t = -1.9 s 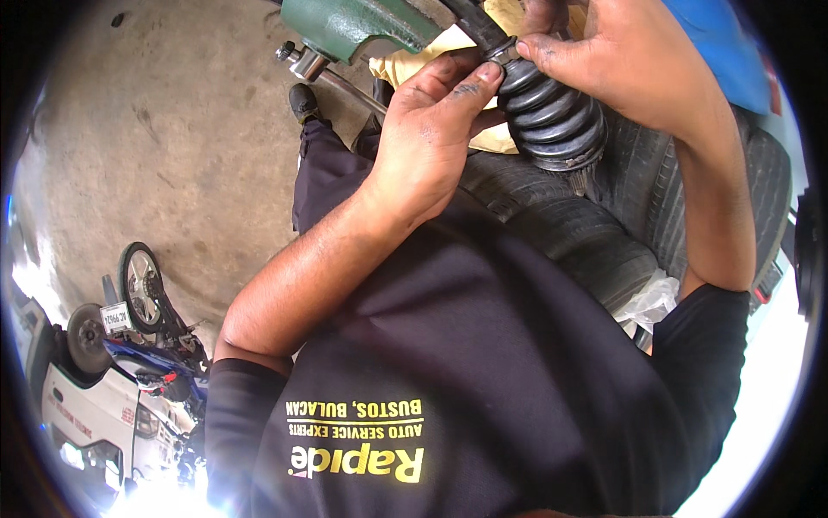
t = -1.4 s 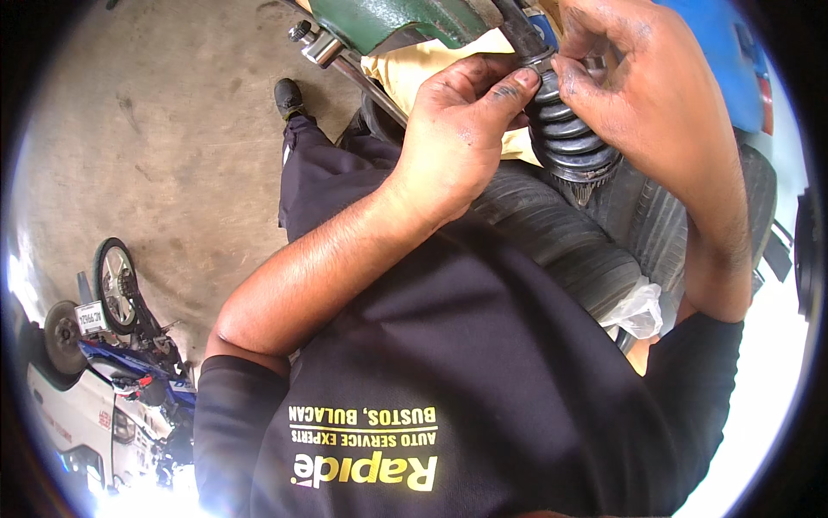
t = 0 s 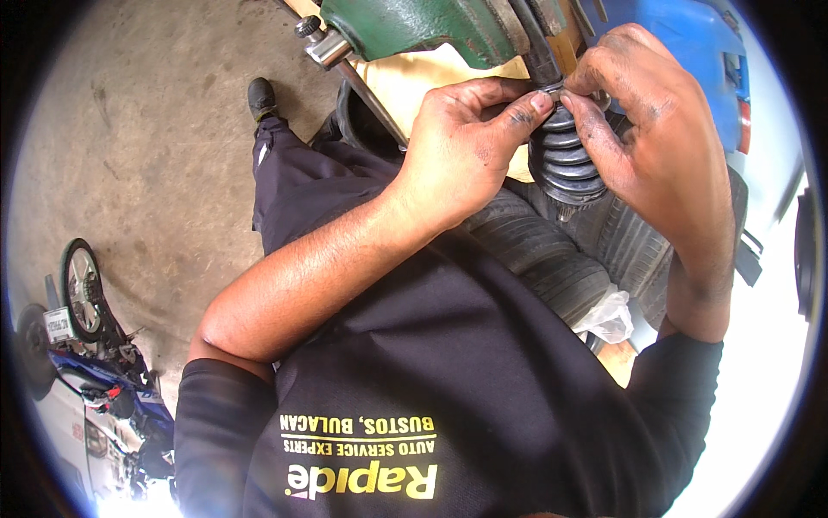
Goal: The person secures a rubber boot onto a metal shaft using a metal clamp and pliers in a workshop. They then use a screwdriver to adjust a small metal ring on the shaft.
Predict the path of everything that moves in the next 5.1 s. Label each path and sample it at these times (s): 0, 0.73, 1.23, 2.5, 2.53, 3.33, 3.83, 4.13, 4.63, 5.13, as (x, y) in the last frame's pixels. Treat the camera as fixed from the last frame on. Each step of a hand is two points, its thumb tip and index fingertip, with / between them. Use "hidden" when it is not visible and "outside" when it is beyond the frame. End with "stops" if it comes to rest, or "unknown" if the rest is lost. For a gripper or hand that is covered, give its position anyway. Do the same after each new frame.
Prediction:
metal band clamp: (554, 92) (555, 90) (558, 91) (562, 103) (565, 104) (555, 96) (549, 100) (546, 101) (575, 93) (575, 93)
long-nose pliers: hidden hidden hidden (585, 6) (585, 6) (585, 6) (585, 6) (585, 6) (585, 6) outside
left hand: (545, 103)/(548, 102) (544, 94)/(545, 97) (544, 99)/(545, 97) (541, 114)/(544, 112) (541, 114)/(545, 111) (526, 100)/(536, 101) (526, 101)/(538, 102) (518, 108)/(521, 108) (502, 157)/(482, 138) outside
right hand: (581, 101)/(587, 87) (590, 91)/(609, 87) (578, 94)/(597, 81) (590, 104)/(597, 93) (593, 103)/(600, 92) (601, 90)/(594, 83) (588, 96)/(587, 88) (588, 98)/(587, 86) (662, 95)/(661, 69) outside

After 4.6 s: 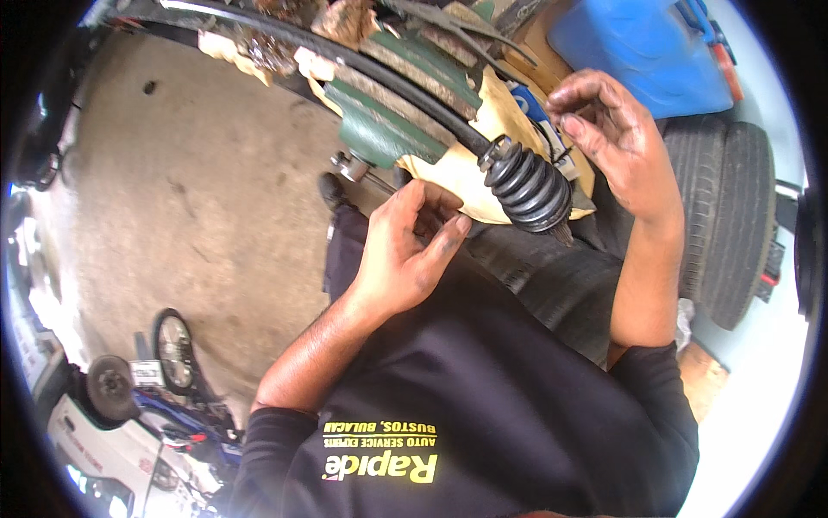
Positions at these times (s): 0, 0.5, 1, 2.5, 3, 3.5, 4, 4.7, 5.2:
metal band clamp: (493, 153) (493, 153) (493, 153) (499, 150) (491, 156) (489, 155) (494, 162) (485, 166) (476, 159)
long-nose pliers: (459, 31) (445, 19) (536, 245) (463, 215) (443, 225) (432, 238) (446, 251) (445, 248) (442, 240)
left hand: (460, 217)/(447, 208) (341, 158)/(342, 145) (474, 101)/(503, 93) (478, 151)/(502, 133) (474, 147)/(499, 130) (482, 136)/(500, 130) (510, 137)/(510, 129) (519, 210)/(522, 177) (493, 168)/(494, 182)
right hand: (555, 118)/(549, 96) (501, 56)/(486, 19) (503, 290)/(499, 257) (437, 234)/(443, 245) (423, 246)/(429, 259) (408, 267)/(418, 279) (429, 277)/(440, 288) (430, 282)/(444, 290) (429, 280)/(446, 282)

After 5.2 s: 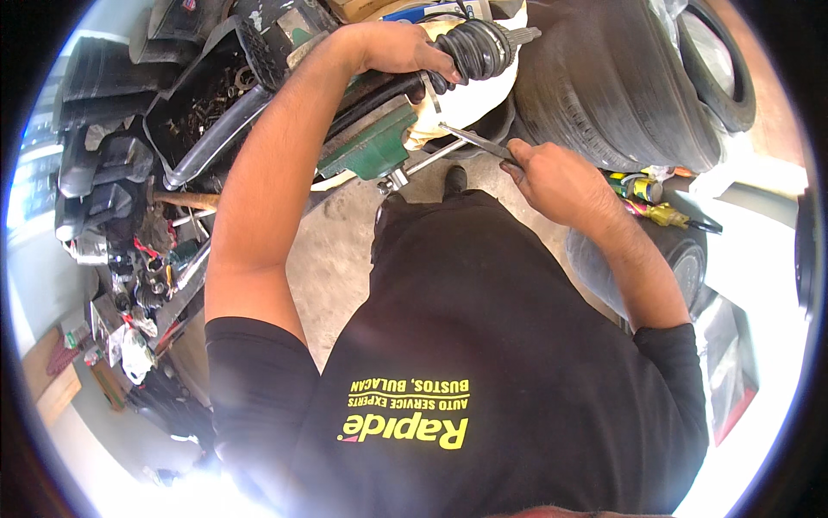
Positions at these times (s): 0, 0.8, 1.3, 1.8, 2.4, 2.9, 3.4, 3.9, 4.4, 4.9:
long-nose pliers: (481, 142) (484, 146) (484, 146) (488, 142) (481, 151) (483, 148) (480, 170) (472, 100) (461, 99) (461, 100)
left hand: (440, 76)/(455, 79) (443, 64)/(438, 59) (436, 64)/(443, 73) (438, 74)/(426, 80) (438, 68)/(441, 71) (408, 76)/(400, 72) (412, 78)/(403, 70) (408, 80)/(399, 75) (406, 82)/(400, 75) (407, 89)/(397, 67)
right hand: (511, 171)/(522, 158) (515, 177)/(522, 164) (516, 175)/(523, 161) (524, 166)/(536, 154) (510, 177)/(521, 168) (518, 172)/(528, 162) (510, 188)/(514, 179) (523, 112)/(510, 95) (500, 102)/(498, 92) (508, 100)/(499, 89)

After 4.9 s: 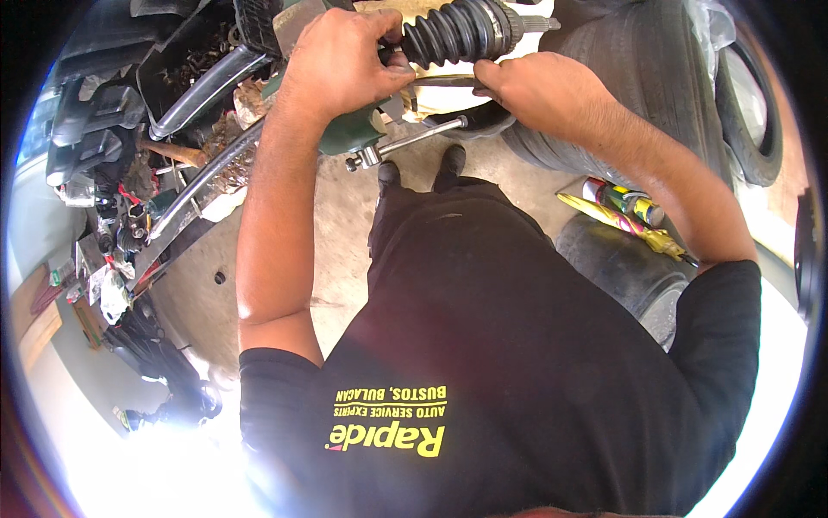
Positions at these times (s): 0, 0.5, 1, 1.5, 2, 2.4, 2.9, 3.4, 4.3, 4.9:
metal band clamp: (404, 65) (402, 59) (406, 90) (405, 51) (417, 55) (446, 48) (470, 46) (464, 36) (474, 31) (467, 36)
long-nose pliers: (453, 82) (452, 77) (452, 77) (454, 80) (463, 85) (495, 83) (525, 75) (537, 51) (561, 45) (549, 49)
left hand: (391, 62)/(384, 38) (398, 73)/(378, 41) (390, 70)/(376, 43) (393, 62)/(378, 39) (398, 124)/(375, 118) (363, 72)/(359, 37) (406, 182)/(406, 152) (456, 62)/(446, 44) (466, 54)/(438, 21) (463, 56)/(440, 25)
right hand: (506, 90)/(498, 76) (508, 82)/(499, 70) (504, 77)/(508, 71) (502, 80)/(496, 68) (514, 83)/(519, 72) (540, 87)/(537, 70) (555, 78)/(550, 50) (547, 78)/(556, 50) (564, 82)/(586, 76) (554, 83)/(561, 64)

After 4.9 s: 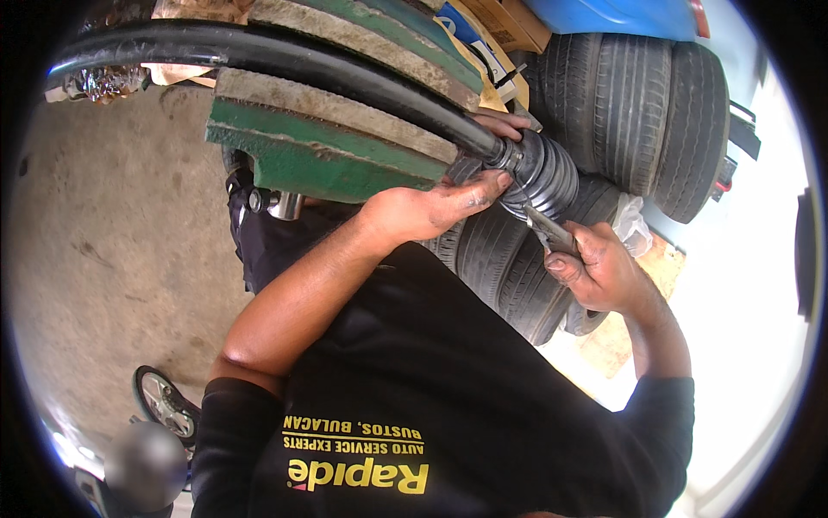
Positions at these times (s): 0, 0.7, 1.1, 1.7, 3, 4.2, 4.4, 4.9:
metal band clamp: (510, 162) (473, 161) (465, 152) (471, 159) (471, 158) (461, 172) (452, 177) (449, 185)
long-nose pliers: (552, 233) (502, 226) (484, 221) (481, 214) (481, 210) (461, 214) stops
left hand: (499, 185)/(515, 139) (445, 226)/(443, 200) (447, 162)/(514, 136) (453, 145)/(490, 119) (457, 146)/(493, 121) (472, 163)/(500, 135) (468, 156)/(497, 126) (467, 159)/(504, 127)
right hand: (537, 267)/(545, 245) (533, 252)/(553, 233) (526, 249)/(527, 237) (524, 247)/(527, 233) (512, 239)/(529, 222) (509, 243)/(503, 228) (506, 237)/(500, 220) (508, 239)/(504, 221)

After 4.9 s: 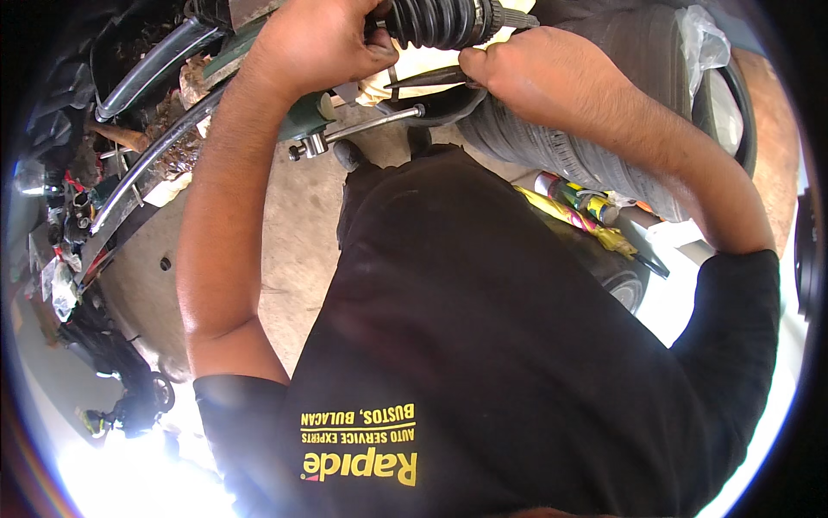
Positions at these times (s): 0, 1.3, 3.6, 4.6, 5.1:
metal band clamp: (391, 67) (407, 34) (451, 12) stops
long-nose pliers: (436, 78) (463, 71) (503, 30) (536, 21) (531, 20)
left hand: (380, 44)/(376, 8) (363, 43)/outside (209, 156)/(193, 141) (425, 31)/outside (420, 33)/outside
right hand: (502, 77)/(490, 65) (515, 68)/(513, 52) (528, 48)/(525, 18) (540, 55)/(561, 26) (535, 50)/(554, 21)

